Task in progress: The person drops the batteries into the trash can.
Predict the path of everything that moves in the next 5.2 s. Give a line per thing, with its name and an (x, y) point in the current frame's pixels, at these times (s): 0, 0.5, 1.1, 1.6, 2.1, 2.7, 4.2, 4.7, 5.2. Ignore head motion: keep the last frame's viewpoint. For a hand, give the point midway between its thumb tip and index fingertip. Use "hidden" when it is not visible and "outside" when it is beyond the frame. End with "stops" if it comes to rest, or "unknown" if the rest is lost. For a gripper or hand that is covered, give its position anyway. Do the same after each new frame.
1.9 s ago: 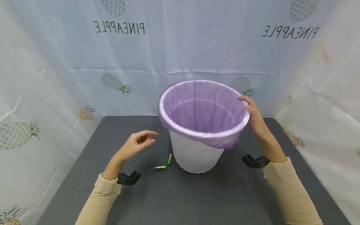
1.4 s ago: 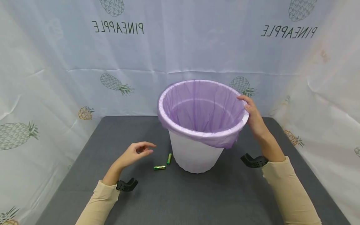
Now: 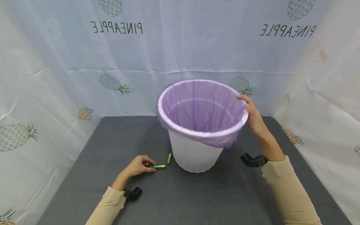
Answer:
green AA battery: (160, 167) (159, 166) (157, 156) (154, 151) (153, 141) (149, 126) (149, 107) (157, 105) (165, 106)
left hand: (154, 170) (154, 170) (151, 161) (149, 156) (147, 145) (142, 130) (143, 112) (150, 110) (158, 109)

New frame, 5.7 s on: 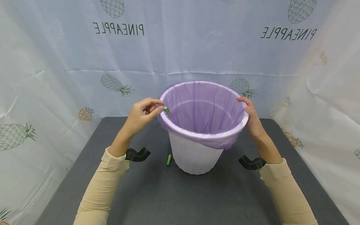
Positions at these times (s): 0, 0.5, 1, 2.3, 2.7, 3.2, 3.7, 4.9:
left hand: (162, 108) (154, 114) (152, 126) (160, 148) (164, 154) (168, 160) (169, 162) (166, 160)

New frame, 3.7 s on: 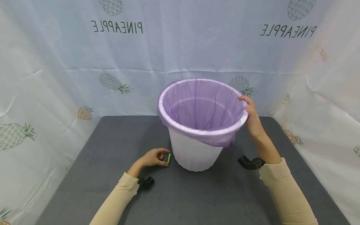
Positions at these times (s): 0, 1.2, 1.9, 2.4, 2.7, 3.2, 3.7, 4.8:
green AA battery: (169, 159) (166, 157) (164, 153) (160, 148) (158, 145) (156, 139) (154, 136) (151, 124)
left hand: (169, 161) (166, 159) (163, 156) (160, 151) (158, 148) (155, 142) (153, 139) (149, 126)

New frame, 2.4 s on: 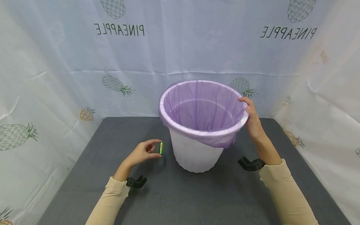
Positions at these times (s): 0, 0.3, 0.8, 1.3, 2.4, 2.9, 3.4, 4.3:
green AA battery: (161, 148) (159, 145) (157, 140) (155, 137) (152, 125) (152, 116) (157, 107) hidden
left hand: (161, 151) (159, 148) (156, 143) (154, 139) (151, 127) (150, 118) (155, 109) (165, 105)

